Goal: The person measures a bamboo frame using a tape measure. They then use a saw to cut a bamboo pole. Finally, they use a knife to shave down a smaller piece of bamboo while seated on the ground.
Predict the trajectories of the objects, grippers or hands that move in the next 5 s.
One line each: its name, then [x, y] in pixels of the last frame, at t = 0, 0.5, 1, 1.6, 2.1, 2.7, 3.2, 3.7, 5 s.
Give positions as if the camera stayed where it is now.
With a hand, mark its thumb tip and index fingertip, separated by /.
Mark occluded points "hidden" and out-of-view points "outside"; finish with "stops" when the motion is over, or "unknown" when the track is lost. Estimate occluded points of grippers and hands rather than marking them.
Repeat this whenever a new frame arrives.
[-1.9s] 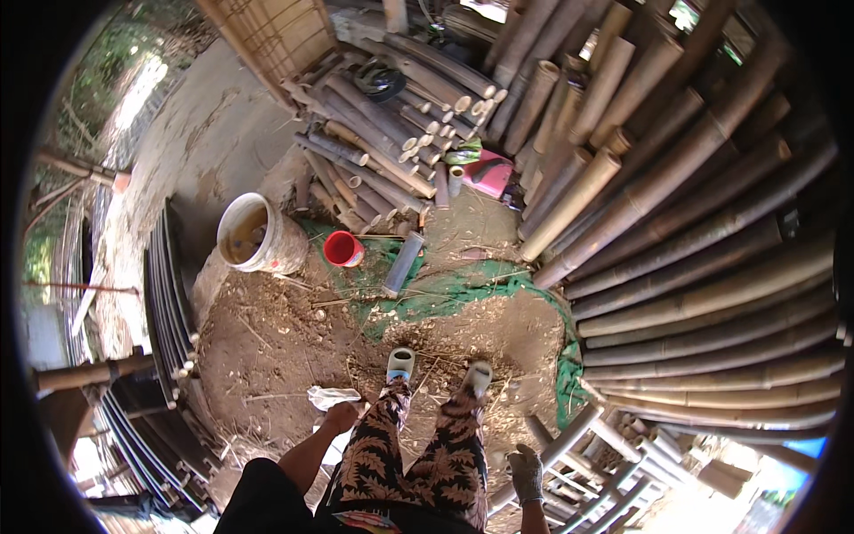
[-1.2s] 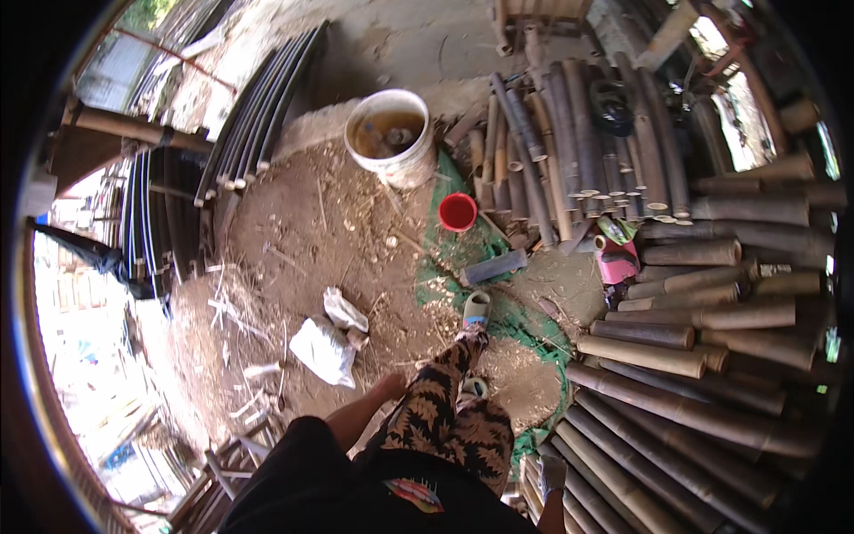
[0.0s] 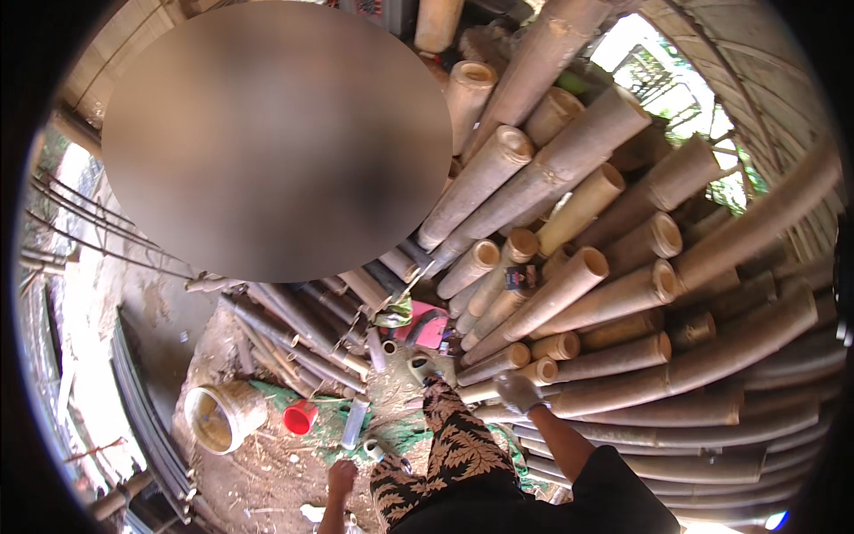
left hand: [356, 470]/[353, 463] [349, 438]/[348, 439] [334, 401]/[329, 402] [343, 483]/[341, 481] [376, 500]/[372, 498] [399, 531]/[403, 528] outside outside/[429, 533] [386, 473]/[392, 474]
right hand: [496, 382]/[499, 380] [539, 432]/[547, 421] [656, 483]/[671, 486] [510, 488]/[515, 490] [542, 462]/[542, 453] [440, 462]/[438, 454] [427, 450]/[428, 443] [405, 477]/[414, 471] [298, 258]/[301, 247]

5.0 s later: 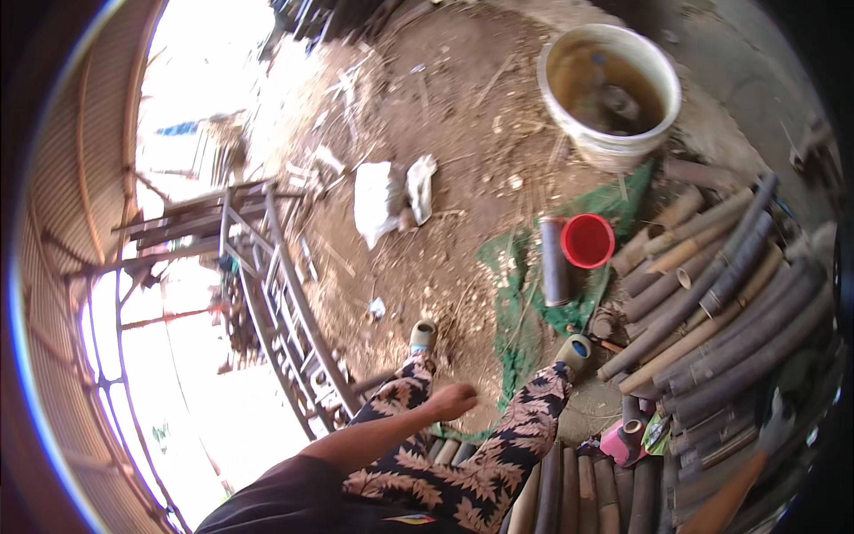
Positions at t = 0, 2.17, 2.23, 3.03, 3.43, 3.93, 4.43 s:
black tape measure with green blade: hidden [261, 247] [262, 249] [266, 257] [269, 259] [272, 255] [281, 257]
left hand: [478, 401]/[474, 396] [275, 289]/[275, 296] [275, 288]/[275, 294] [276, 288]/[276, 291] [277, 289]/[276, 292] [278, 293]/[277, 296] [278, 297]/[279, 303]
right hand: [785, 396]/[790, 393] [275, 240]/[279, 235] [277, 242]/[281, 237] [278, 251]/[282, 246] [279, 256]/[283, 252] stops

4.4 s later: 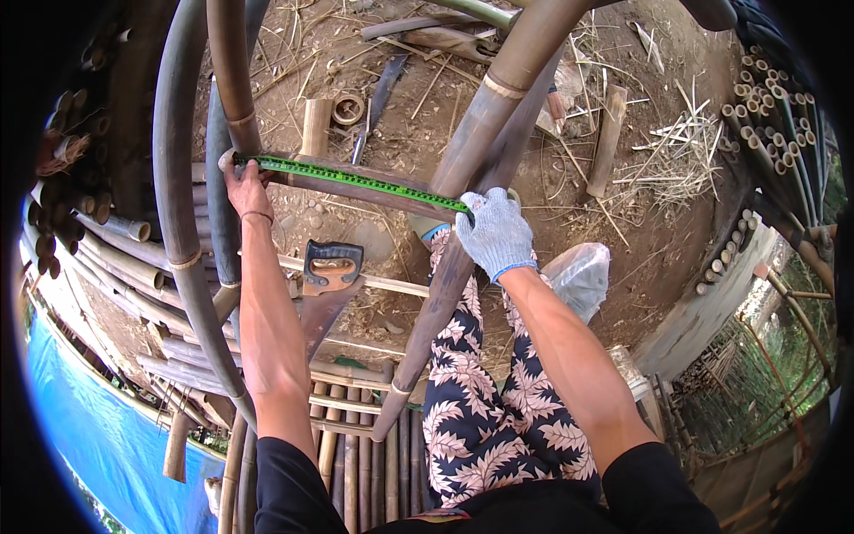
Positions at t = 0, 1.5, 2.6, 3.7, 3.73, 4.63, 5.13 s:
black tape measure with green blade: [471, 216] [700, 15] [669, 43] [518, 236] [511, 229] [495, 173] [174, 285]
left hand: [253, 160]/[232, 156] outside outside [468, 325]/[470, 322] [457, 334]/[459, 330] [258, 377]/[249, 379] [219, 345]/[229, 344]
right hand: [466, 217]/[472, 203] [674, 43]/[666, 24] [667, 29]/[666, 16] [512, 252]/[526, 228] [504, 244]/[518, 218] [488, 189]/[499, 158] [189, 291]/[150, 274]

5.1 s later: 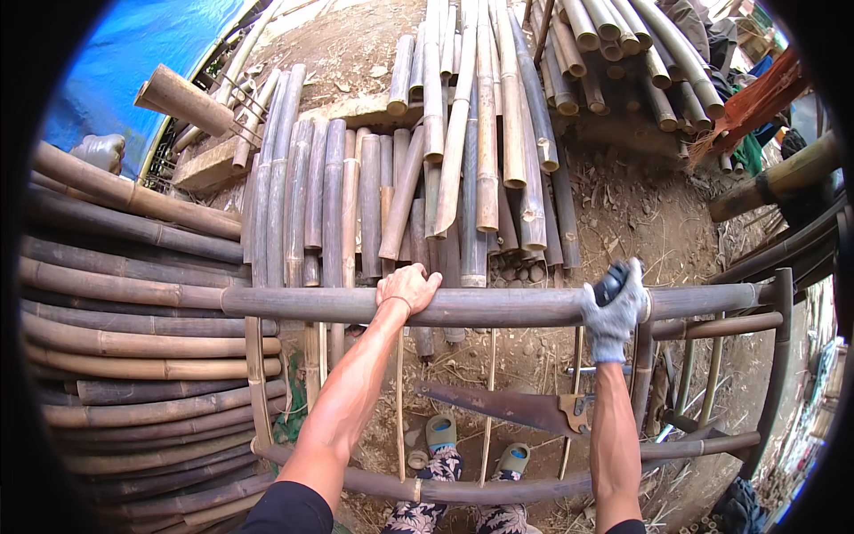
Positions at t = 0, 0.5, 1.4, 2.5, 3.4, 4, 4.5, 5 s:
black tape measure with green blade: [611, 284] [595, 248] [639, 509] outside outside outside outside outside
long thin brown bamboo pole: [487, 147] [487, 128] [609, 289] [398, 488] outside hidden hidden hidden
left hand: [443, 275]/[426, 280] [498, 227]/[467, 211] outside outside outside outside outside outside
right hand: [593, 294]/[639, 269] [567, 272]/[612, 245] [641, 460]/[602, 443] outside outside outside outside outside

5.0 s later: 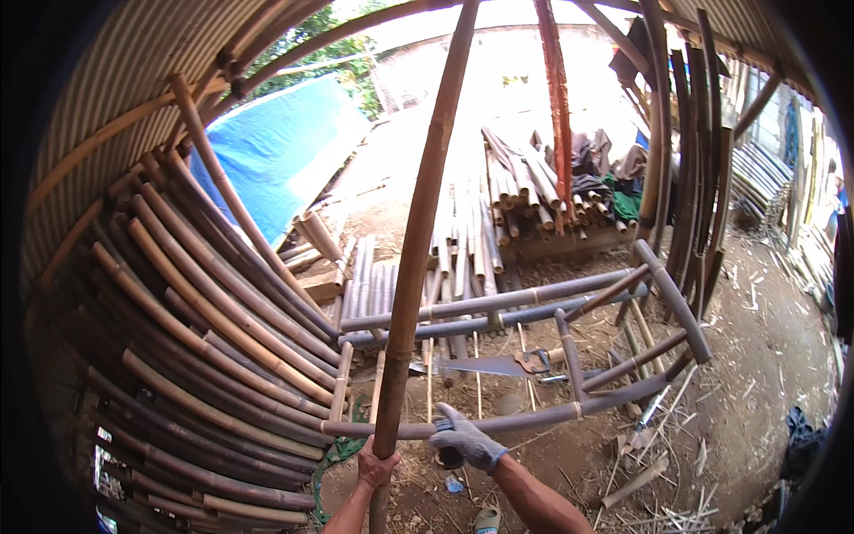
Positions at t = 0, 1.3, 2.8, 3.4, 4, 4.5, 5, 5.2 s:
black tape measure with green blade: [450, 454] [540, 511] outside stops
long thin brown bamboo pole: [418, 240] [545, 461] [606, 471] [598, 471] [603, 472] [599, 476] [600, 462] [593, 471]
large knife with wooden handle: [647, 414] [647, 414] [647, 414] [645, 419] [584, 415] [582, 423] stops
notched wooden support block: hidden hidden [628, 404] [628, 404] [628, 404] [618, 403] [602, 508] [592, 491]
left hand: [399, 453]/[387, 442] [481, 415]/[492, 399] [514, 471]/[514, 479] [541, 487]/[537, 480] [527, 488]/[522, 477] [525, 488]/[523, 477] [554, 476]/[549, 465] [572, 482]/[572, 470]
right hand: [434, 442]/[442, 408] [562, 507]/[544, 483] outside [634, 430]/[640, 429] [584, 427]/[594, 421] [613, 415]/[618, 418] outside/[604, 531] [581, 519]/[599, 510]

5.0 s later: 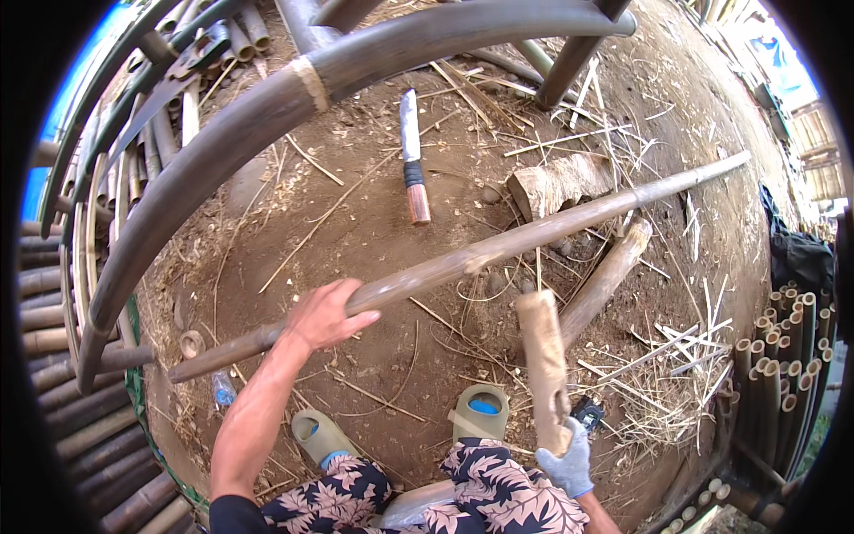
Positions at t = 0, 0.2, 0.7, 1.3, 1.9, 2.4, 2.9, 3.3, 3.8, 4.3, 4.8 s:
long thin brown bamboo pole: [494, 250] [483, 278] [487, 271] [509, 285] [510, 286] [556, 260] [524, 268] [539, 257] [484, 291] [525, 269] [524, 247]
hand saw: [160, 100] [160, 100] [160, 100] [160, 100] [138, 103] hidden [606, 412] [531, 377] [528, 383] [528, 434] [576, 343]
notched wooden support block: [546, 367] [503, 325] [470, 278] stops
short round wooden club: [602, 284] [602, 284] [610, 298] [609, 351] stops
left hand: [378, 320]/[359, 291] [437, 323]/[423, 288] [326, 350]/[303, 320] [412, 342]/[393, 326] [412, 348]/[399, 330] [404, 344]/[393, 318] [425, 336]/[414, 305] [395, 365]/[389, 335] [403, 362]/[386, 343] [416, 347]/[402, 326] [356, 363]/[345, 334]
right hand: [536, 447]/[568, 413] [505, 397]/[537, 366] [566, 311]/[597, 313] [464, 111]/[484, 48] [219, 19]/[216, 16] unknown

